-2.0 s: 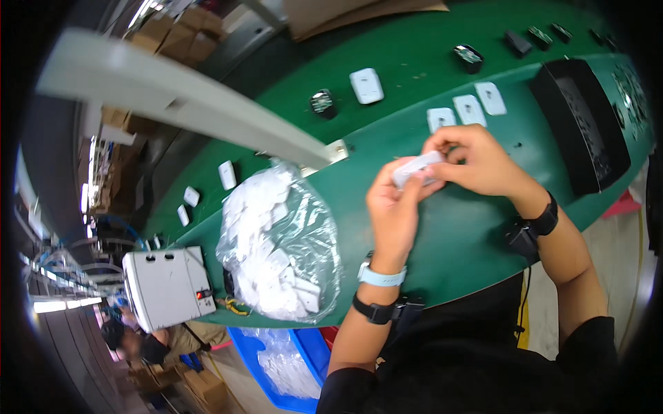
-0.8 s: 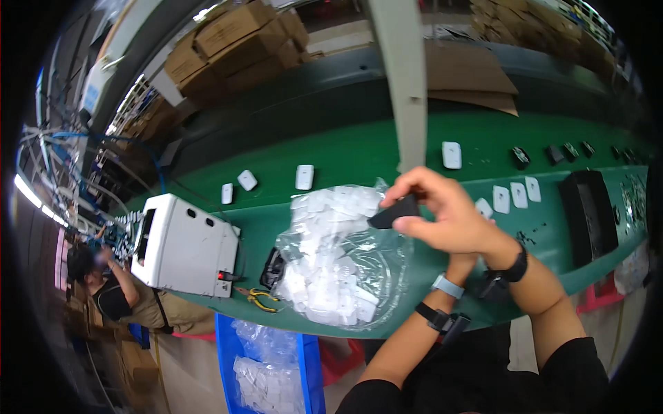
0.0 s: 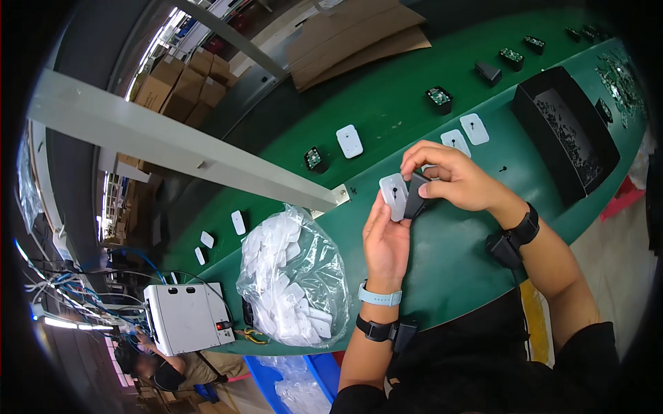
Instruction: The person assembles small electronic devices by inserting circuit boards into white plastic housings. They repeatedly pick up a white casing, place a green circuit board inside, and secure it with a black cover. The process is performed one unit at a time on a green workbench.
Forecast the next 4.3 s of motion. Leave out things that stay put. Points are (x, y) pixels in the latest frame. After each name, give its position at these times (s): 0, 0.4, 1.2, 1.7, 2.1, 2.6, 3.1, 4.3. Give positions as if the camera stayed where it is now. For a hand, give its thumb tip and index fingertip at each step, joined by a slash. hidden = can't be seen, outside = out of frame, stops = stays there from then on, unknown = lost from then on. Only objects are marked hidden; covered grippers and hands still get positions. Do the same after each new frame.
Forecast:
black housing with circuit board: (416, 195) (417, 193) (410, 197) (407, 198) (405, 198) (406, 203) (406, 205) (403, 199)
left hand: (383, 203)/(387, 181) (400, 209)/(393, 186) (408, 213)/(396, 190) (411, 218)/(393, 195) (409, 219)/(392, 198) (402, 220)/(388, 199) (401, 220)/(387, 202) (403, 211)/(379, 197)
right hand: (421, 191)/(416, 180) (423, 186)/(420, 173) (415, 191)/(414, 177) (417, 199)/(409, 182) (417, 203)/(409, 185) (419, 209)/(411, 193) (418, 211)/(408, 195) (413, 205)/(399, 188)

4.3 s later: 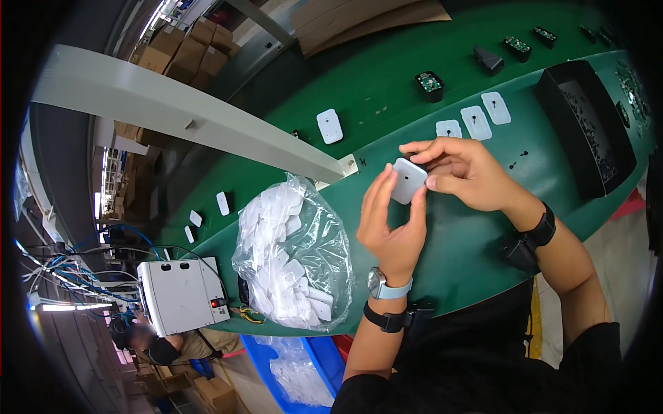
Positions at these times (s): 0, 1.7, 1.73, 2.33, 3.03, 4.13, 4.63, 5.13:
white plastic cover plate: (407, 180) (404, 177) (406, 176) (411, 171) (424, 179) stops
black housing with circuit board: (423, 174) (451, 193) (452, 192) (454, 198) (455, 204) stops
small black button pin: hidden (402, 204) (404, 204) (413, 192) (425, 175) (423, 178) (426, 182) (426, 182)
left hand: (419, 188)/(395, 169) (388, 183)/(401, 156) (385, 182)/(401, 156) (400, 183)/(407, 155) (428, 194)/(410, 160) (422, 196)/(407, 163) (417, 190)/(420, 171) (423, 186)/(420, 168)
right hand: (431, 182)/(417, 162) (446, 201)/(442, 190) (443, 199)/(439, 188) (422, 210)/(421, 202) (436, 179)/(440, 172) (434, 181)/(436, 167) stops

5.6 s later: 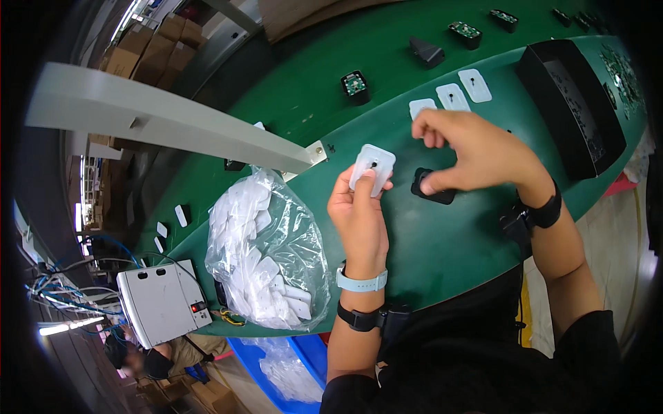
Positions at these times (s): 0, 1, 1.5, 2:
white plastic cover plate: (372, 170) (368, 156) (375, 157) (380, 155)
black housing with circuit board: (433, 185) (414, 134) (400, 132) (394, 148)
small black button pin: (373, 165) (366, 152) (373, 152) hidden
left hand: (368, 170)/(372, 161) (350, 165)/(359, 137) (372, 169)/(364, 139) (389, 169)/(373, 140)
right hand: (431, 186)/(426, 143) (425, 157)/(399, 116) (408, 149)/(404, 132) (397, 160)/(396, 129)

